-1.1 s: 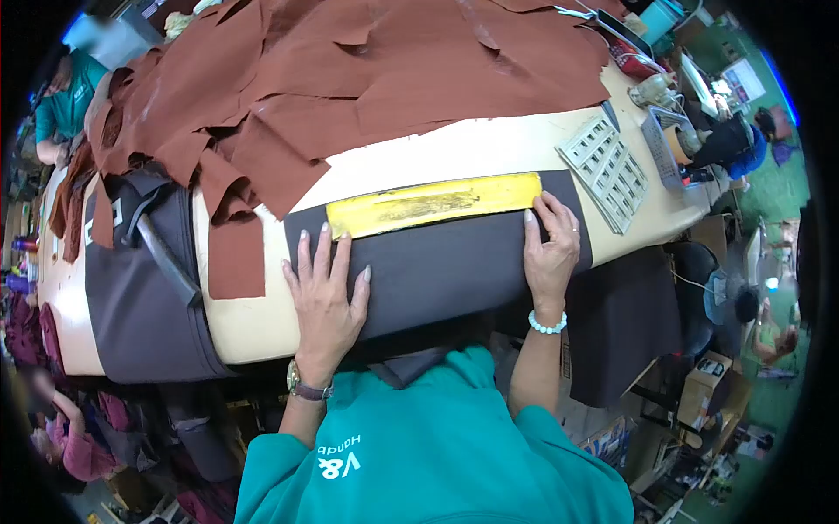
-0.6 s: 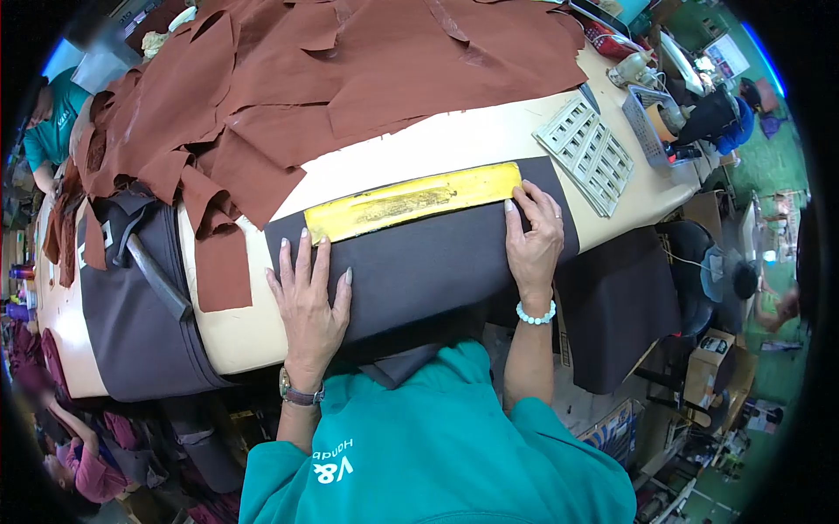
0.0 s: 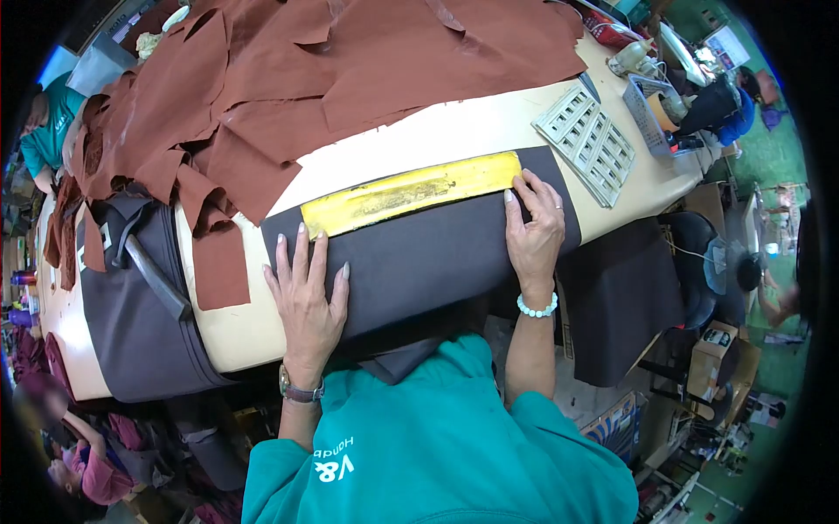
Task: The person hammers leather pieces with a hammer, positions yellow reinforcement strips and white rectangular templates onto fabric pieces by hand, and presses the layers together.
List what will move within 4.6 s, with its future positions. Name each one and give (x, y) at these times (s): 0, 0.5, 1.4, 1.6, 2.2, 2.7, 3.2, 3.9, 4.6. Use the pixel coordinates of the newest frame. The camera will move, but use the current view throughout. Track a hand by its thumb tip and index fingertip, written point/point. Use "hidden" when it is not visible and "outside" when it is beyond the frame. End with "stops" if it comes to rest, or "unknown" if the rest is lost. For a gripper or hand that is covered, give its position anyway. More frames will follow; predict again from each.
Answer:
white rectangular slotted template: hidden hidden hidden hidden hidden (592, 130) (615, 131) (428, 235) (423, 229)
right hand: (511, 197)/(519, 179) (512, 195)/(519, 178) (510, 196)/(519, 179) (510, 196)/(517, 179) (512, 191)/(517, 180) (572, 152)/(589, 157) (623, 164)/(638, 157) (488, 211)/(500, 174) (498, 209)/(515, 175)

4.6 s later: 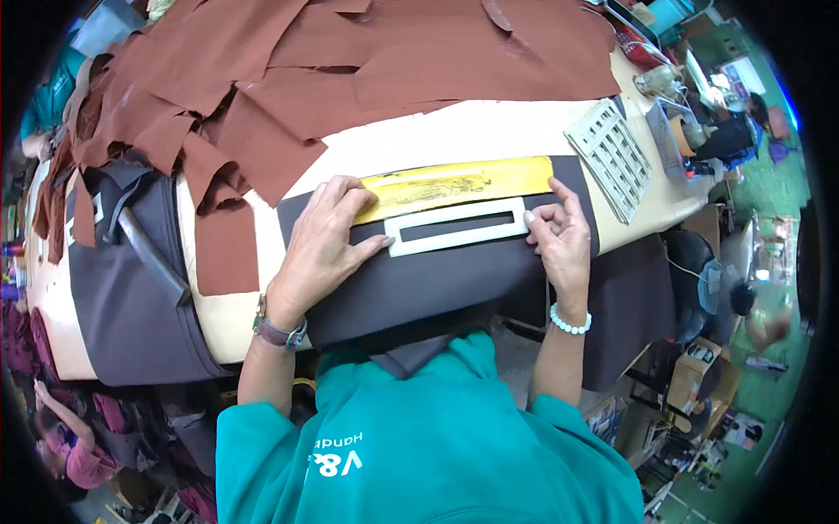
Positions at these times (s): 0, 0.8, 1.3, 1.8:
left hand: (382, 239)/(369, 202) (381, 240)/(373, 203) (376, 276)/(401, 238) (367, 278)/(396, 240)
right hand: (530, 215)/(548, 182) (523, 214)/(532, 196) (381, 274)/(408, 214) (464, 248)/(512, 194)

